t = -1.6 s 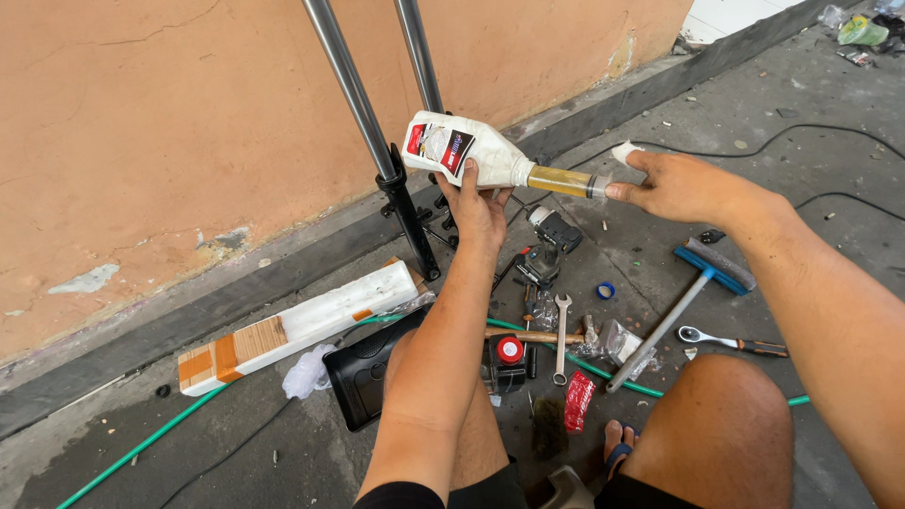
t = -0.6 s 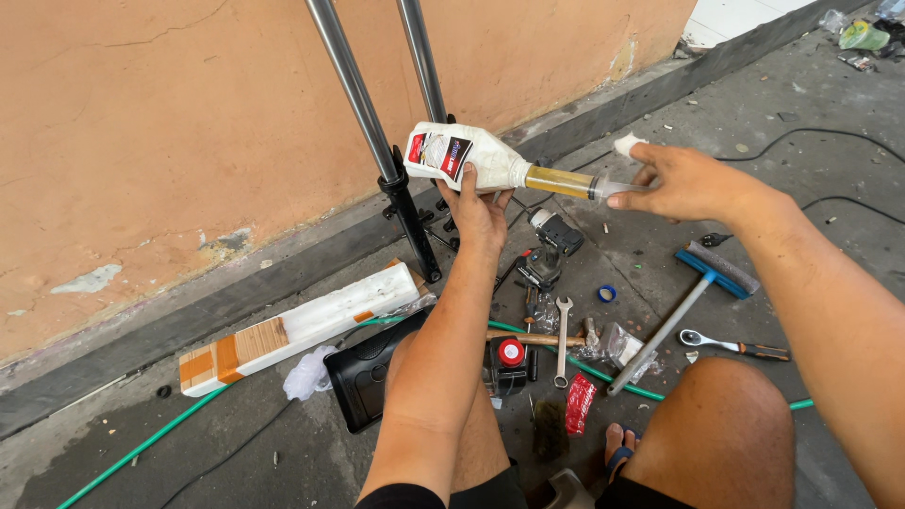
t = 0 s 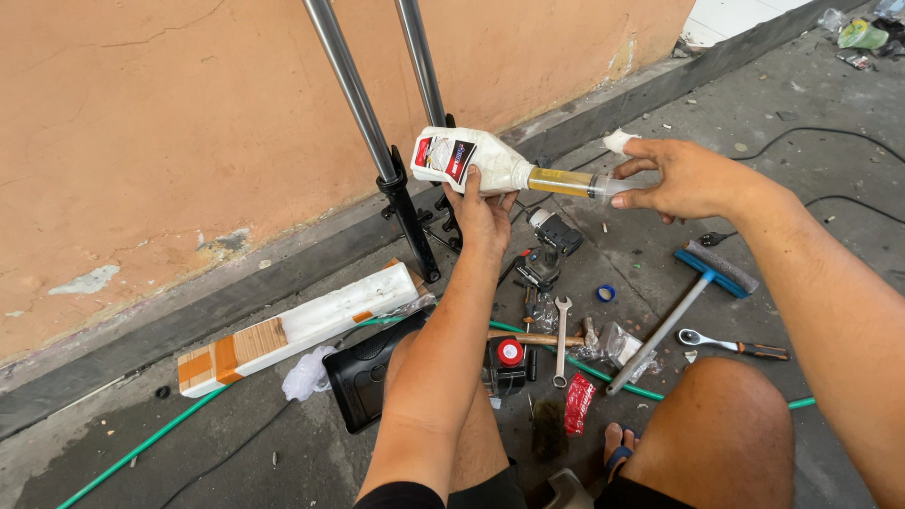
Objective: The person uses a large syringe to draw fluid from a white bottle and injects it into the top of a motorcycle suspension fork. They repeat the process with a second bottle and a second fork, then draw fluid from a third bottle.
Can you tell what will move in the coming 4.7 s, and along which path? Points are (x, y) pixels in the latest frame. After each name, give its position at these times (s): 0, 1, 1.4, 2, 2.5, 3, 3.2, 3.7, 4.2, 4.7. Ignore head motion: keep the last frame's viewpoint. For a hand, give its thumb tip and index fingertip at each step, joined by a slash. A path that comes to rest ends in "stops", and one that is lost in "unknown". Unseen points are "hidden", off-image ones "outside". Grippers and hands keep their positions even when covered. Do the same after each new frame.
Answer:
white plastic oil bottle: (470, 160) (477, 162) (478, 163) (478, 166) (505, 162) (658, 184) (659, 240) (640, 293) (640, 296) (652, 293)
large syringe with tube: (591, 185) (594, 189) (596, 189) (611, 179) (646, 154) (807, 143) (756, 191) (703, 236) (701, 225) (728, 228)
left hand: (475, 169)/(457, 163) (484, 171)/(462, 163) (485, 172)/(464, 165) (481, 169)/(465, 168) (501, 159)/(495, 159) (632, 174)/(648, 175) (633, 230)/(656, 241) (622, 285)/(639, 297) (616, 287)/(622, 308) (620, 291)/(633, 306)
right hand: (616, 202)/(624, 144) (615, 205)/(623, 150) (615, 206)/(622, 152) (656, 178)/(662, 152) (650, 189)/(687, 139) (740, 132)/(746, 136) (704, 198)/(741, 185) (673, 246)/(689, 238) (673, 234)/(687, 225) (704, 233)/(712, 223)

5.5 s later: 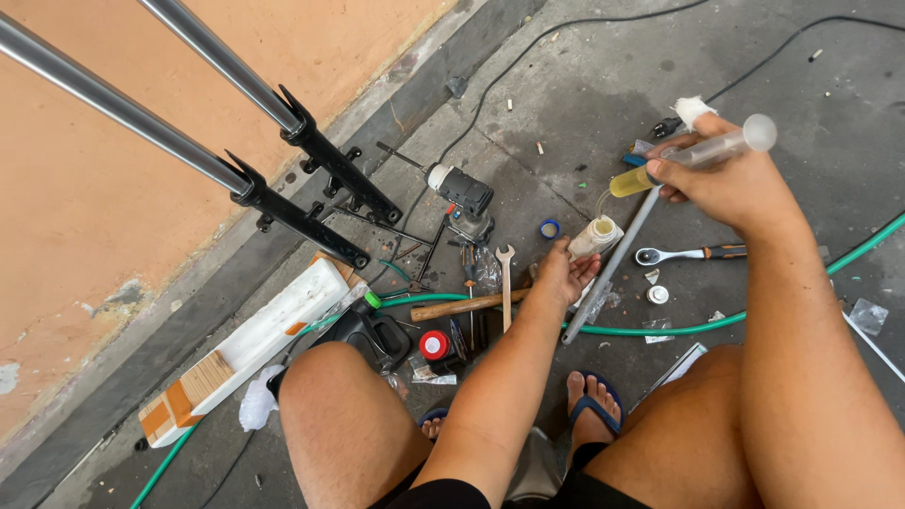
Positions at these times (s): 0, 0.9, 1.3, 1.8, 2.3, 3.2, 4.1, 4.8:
large syringe with tube: (687, 158) (732, 148) (745, 141) (767, 129) (768, 77) outside hidden outside
motorcycle fork leg with open top: (280, 113) (280, 113) (280, 113) (280, 113) (280, 113) (243, 77) (263, 91) (276, 105)
left hand: (566, 238)/(582, 248) (574, 233)/(589, 244) (574, 232)/(579, 233) (577, 229)/(583, 233) (530, 183)/(536, 195) outside outside outside
right hand: (650, 163)/(685, 159) (706, 125)/(714, 125) (726, 112)/(729, 122) (756, 85)/(775, 125) (811, 11)/(806, 35) outside unknown

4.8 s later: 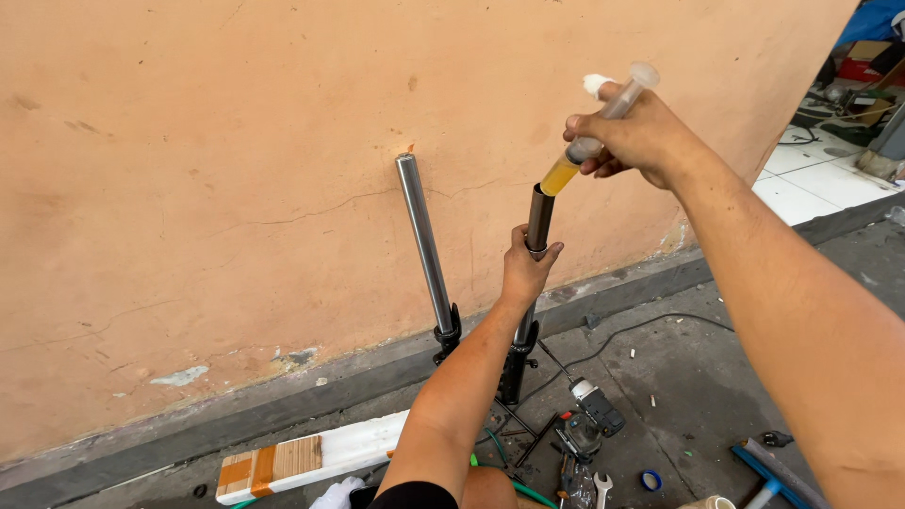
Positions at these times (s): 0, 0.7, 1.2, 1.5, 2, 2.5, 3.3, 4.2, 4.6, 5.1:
large syringe with tube: (594, 134) (554, 125) (557, 130) (555, 132) (554, 137) (550, 142) (550, 148) (536, 146) (540, 110) (521, 102)
motorcycle fork leg with open top: (527, 300) (524, 303) (526, 306) (526, 306) (527, 306) (525, 305) (524, 301) (524, 301) (515, 293) (498, 272)
left hand: (560, 244)/(534, 231) (560, 246)/(535, 230) (564, 246)/(538, 231) (563, 246)/(538, 232) (563, 239)/(541, 229) (554, 226)/(544, 224) (552, 225)/(543, 226) (555, 225)/(545, 230) (540, 219)/(527, 222) (519, 198)/(506, 208)
right hand: (568, 122)/(599, 86) (595, 20)/(578, 95) (566, 48)/(565, 71) (559, 58)/(567, 78) (554, 72)/(559, 85) (553, 84)/(557, 94) (555, 98)/(583, 95) (524, 129)/(568, 70) (536, 88)/(590, 38) (525, 96)/(532, 66)

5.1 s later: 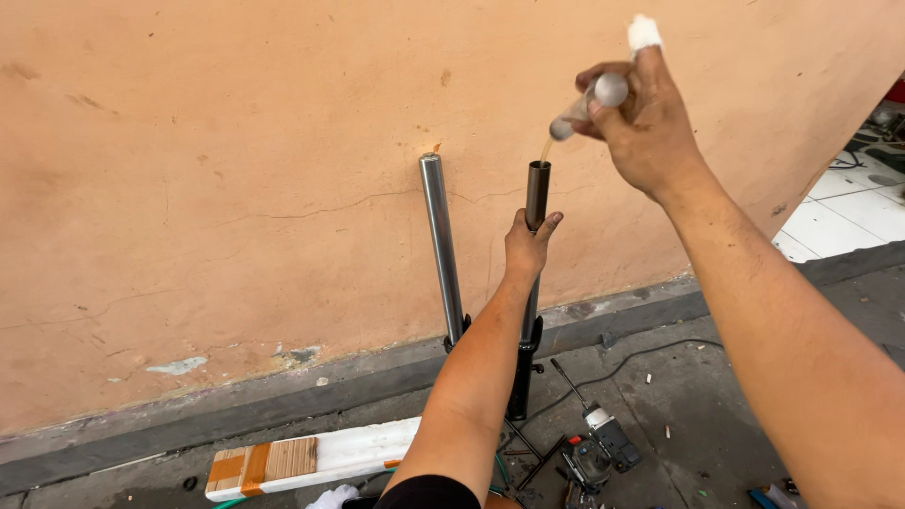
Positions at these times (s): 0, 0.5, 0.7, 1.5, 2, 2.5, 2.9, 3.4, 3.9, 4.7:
large syringe with tube: (587, 109) (551, 118) (560, 105) (600, 89) (686, 100) (785, 363) outside outside outside outside
motorcycle fork leg with open top: (530, 294) (516, 281) (513, 280) (510, 280) (511, 286) (519, 358) stops
left hand: (558, 213)/(541, 221) (534, 194)/(520, 204) (530, 192)/(517, 204) (529, 225)/(496, 222) (529, 267)/(490, 247) (588, 439)/(566, 407) outside outside outside outside
right hand: (593, 103)/(606, 68) (545, 129)/(560, 90) (556, 113)/(572, 95) (603, 99)/(626, 86) (709, 99)/(761, 73) (840, 381)/(885, 380) outside outside outside outside

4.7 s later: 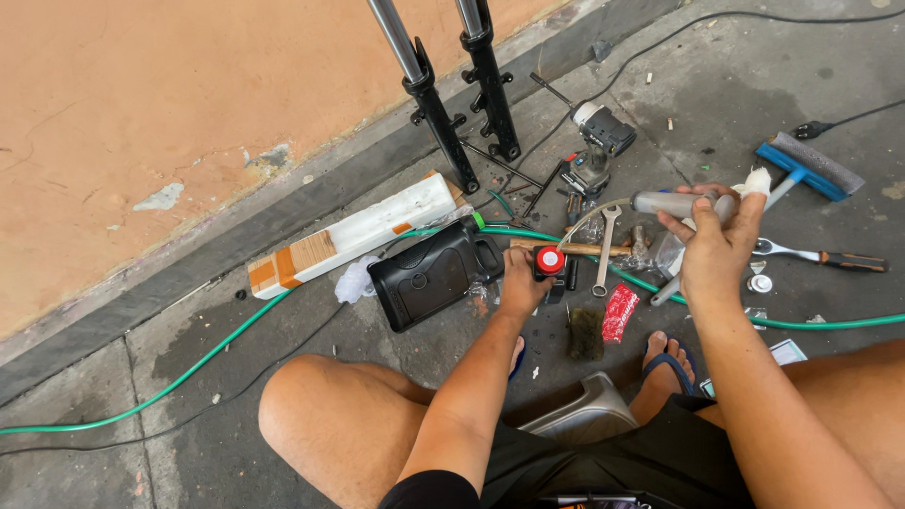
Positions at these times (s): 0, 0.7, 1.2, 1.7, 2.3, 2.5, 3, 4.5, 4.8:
large syringe with tube: (680, 205) (697, 199) (697, 202) (689, 206) (584, 257) (570, 259) (560, 263) (545, 207) (546, 209)
red bottle cap: (550, 259) (553, 258) (555, 253) (516, 303) (524, 323) stops
left hand: (554, 281)/(530, 261) (576, 278)/(554, 232) (578, 262)/(540, 250) (528, 313)/(519, 292) (568, 280)/(554, 246) (569, 281)/(558, 249) (563, 274)/(562, 250) (560, 242)/(556, 215) (560, 241)/(555, 213)
right hand: (703, 201)/(724, 198) (721, 197)/(747, 196) (720, 198)/(742, 198) (712, 202)/(738, 201) (583, 262)/(592, 221) (568, 267)/(572, 227) (559, 278)/(560, 252) (559, 217)/(546, 184) (557, 214)/(543, 177)

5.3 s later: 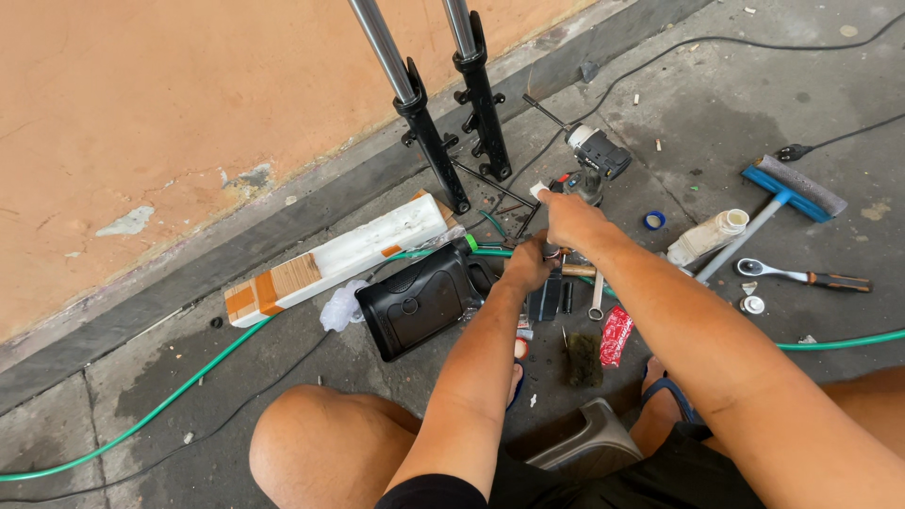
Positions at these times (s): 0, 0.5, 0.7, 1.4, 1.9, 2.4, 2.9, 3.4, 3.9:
left hand: (559, 265)/(551, 244) (565, 255)/(555, 242) (565, 257)/(555, 242) (565, 258)/(557, 242) (567, 258)/(557, 242) (567, 258)/(558, 243) (570, 259)/(558, 235) (570, 237)/(567, 225) (568, 245)/(564, 226)
right hand: (555, 241)/(544, 197) (554, 257)/(543, 209) (556, 252)/(543, 208) (561, 248)/(548, 202) (559, 248)/(548, 201) (559, 248)/(552, 204) (556, 239)/(556, 211) (549, 229)/(551, 197) (548, 230)/(555, 184)

